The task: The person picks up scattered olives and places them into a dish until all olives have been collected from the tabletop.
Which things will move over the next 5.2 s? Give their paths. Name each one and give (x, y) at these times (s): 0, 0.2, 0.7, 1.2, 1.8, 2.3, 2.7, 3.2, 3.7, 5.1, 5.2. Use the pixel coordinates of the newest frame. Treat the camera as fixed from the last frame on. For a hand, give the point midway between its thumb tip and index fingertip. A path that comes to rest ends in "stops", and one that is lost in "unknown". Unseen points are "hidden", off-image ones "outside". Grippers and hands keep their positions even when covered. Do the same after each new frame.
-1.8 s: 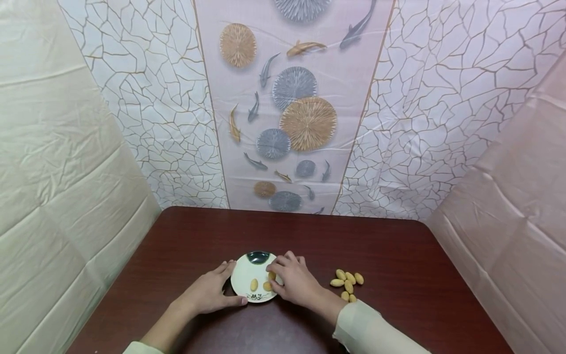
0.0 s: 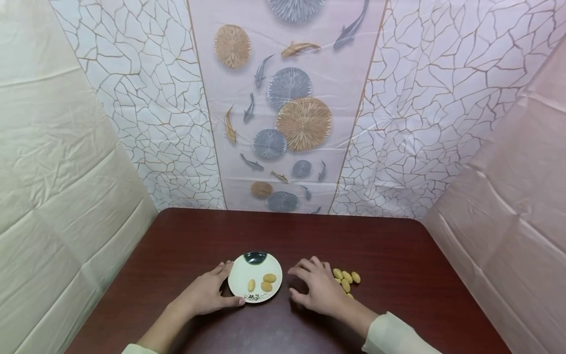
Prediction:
right hand: (295, 280) (299, 280) (305, 282) (309, 283) (315, 280) (323, 278) (326, 280) (325, 282) (327, 280) (325, 279) (323, 278)

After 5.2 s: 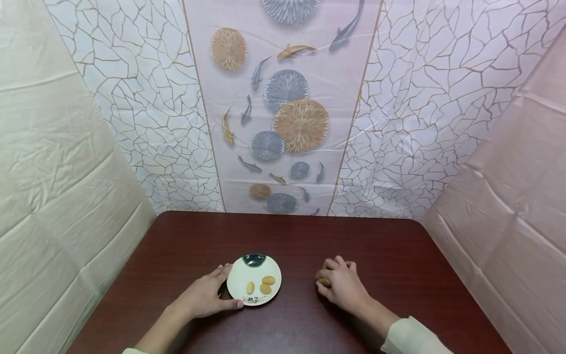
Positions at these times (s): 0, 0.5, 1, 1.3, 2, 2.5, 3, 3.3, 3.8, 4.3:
yellow olive: (324, 281) (314, 280) (301, 279) (290, 277) (273, 276) hidden hidden hidden hidden hidden
right hand: (321, 279) (312, 279) (299, 278) (290, 277) (274, 278) (267, 279) (260, 278) (259, 279) (258, 280) (263, 284)

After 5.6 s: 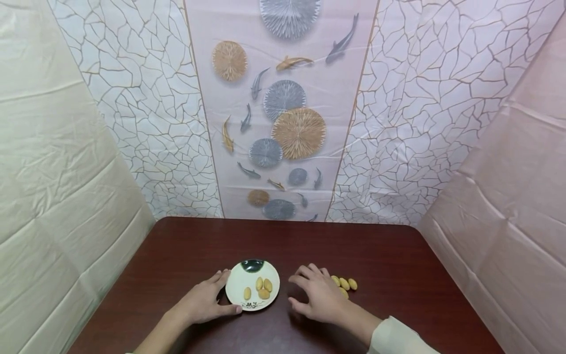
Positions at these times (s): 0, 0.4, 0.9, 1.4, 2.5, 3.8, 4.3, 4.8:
yellow olive: (338, 300) (338, 300) (338, 300) (338, 300) (339, 303) (327, 298) (316, 296) (307, 296)
right hand: (294, 288) (307, 287) (320, 288) (328, 296) (337, 303) (327, 298) (317, 296) (309, 297)

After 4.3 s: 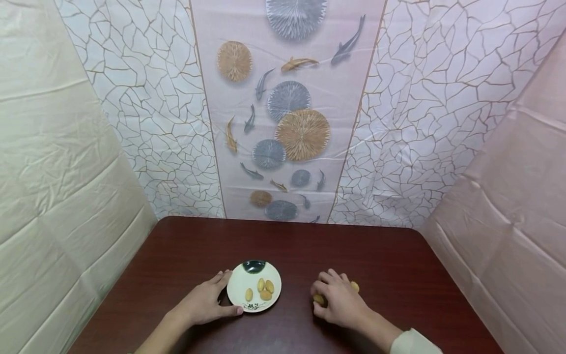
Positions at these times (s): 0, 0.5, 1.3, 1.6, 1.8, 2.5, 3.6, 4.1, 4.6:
yellow olive: (318, 299) (310, 298) (295, 299) (290, 297) (286, 296) (272, 290) (256, 285) (251, 284) (250, 283)
right hand: (319, 298) (312, 299) (298, 299) (293, 299) (288, 297) (276, 290) (258, 287) (255, 286) (254, 280)

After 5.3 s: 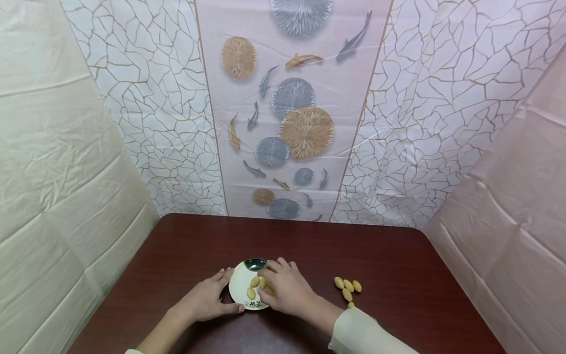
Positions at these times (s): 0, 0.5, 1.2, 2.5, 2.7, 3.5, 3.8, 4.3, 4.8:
yellow olive: (348, 294) (348, 294) hidden hidden hidden (345, 297) (343, 298) (337, 298) (326, 295)
right hand: (265, 282) (283, 284) (301, 285) (336, 292) (338, 294) (345, 299) (343, 299) (337, 298) (327, 294)

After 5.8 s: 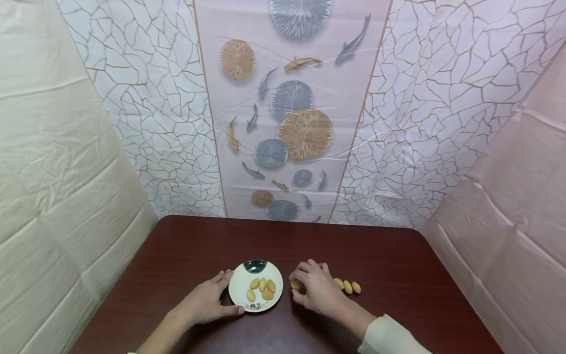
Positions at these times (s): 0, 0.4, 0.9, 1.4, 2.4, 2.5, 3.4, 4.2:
yellow olive: (295, 285) (289, 282) (283, 280) (279, 277) (274, 276) (273, 276) (271, 275) (268, 275)
right hand: (297, 284) (290, 281) (285, 280) (280, 278) (277, 275) (276, 275) (275, 273) (280, 277)

